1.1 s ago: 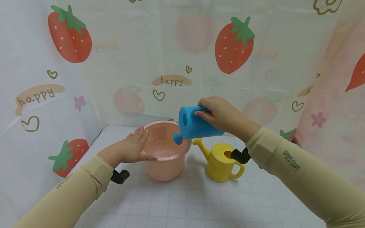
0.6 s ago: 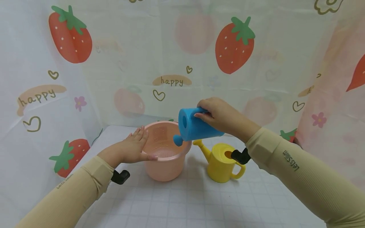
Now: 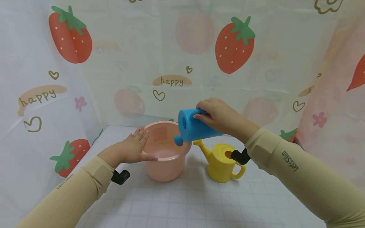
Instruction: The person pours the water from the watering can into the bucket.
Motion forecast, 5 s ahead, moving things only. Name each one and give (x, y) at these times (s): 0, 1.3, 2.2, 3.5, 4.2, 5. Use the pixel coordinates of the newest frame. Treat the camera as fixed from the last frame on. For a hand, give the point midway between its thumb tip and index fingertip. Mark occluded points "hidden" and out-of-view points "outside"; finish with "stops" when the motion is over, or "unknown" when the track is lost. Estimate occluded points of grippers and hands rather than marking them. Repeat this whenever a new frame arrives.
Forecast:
blue watering can: (199, 125) (197, 124) (199, 124) (208, 123) (212, 128) (213, 132)
right hand: (192, 117) (191, 117) (193, 116) (208, 113) (216, 115) (222, 121)

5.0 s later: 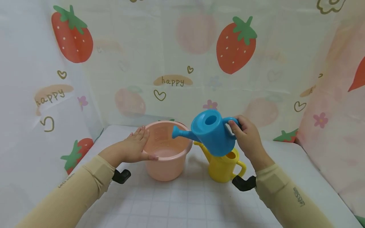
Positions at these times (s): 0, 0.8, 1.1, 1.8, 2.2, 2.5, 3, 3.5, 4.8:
blue watering can: (214, 132) (215, 134) (218, 133) (238, 131) (252, 133) (262, 136) (274, 149) (275, 161) (268, 167)
right hand: (223, 122) (229, 125) (233, 125) (252, 125) (264, 129) (275, 133) (285, 146) (286, 160) (279, 167)

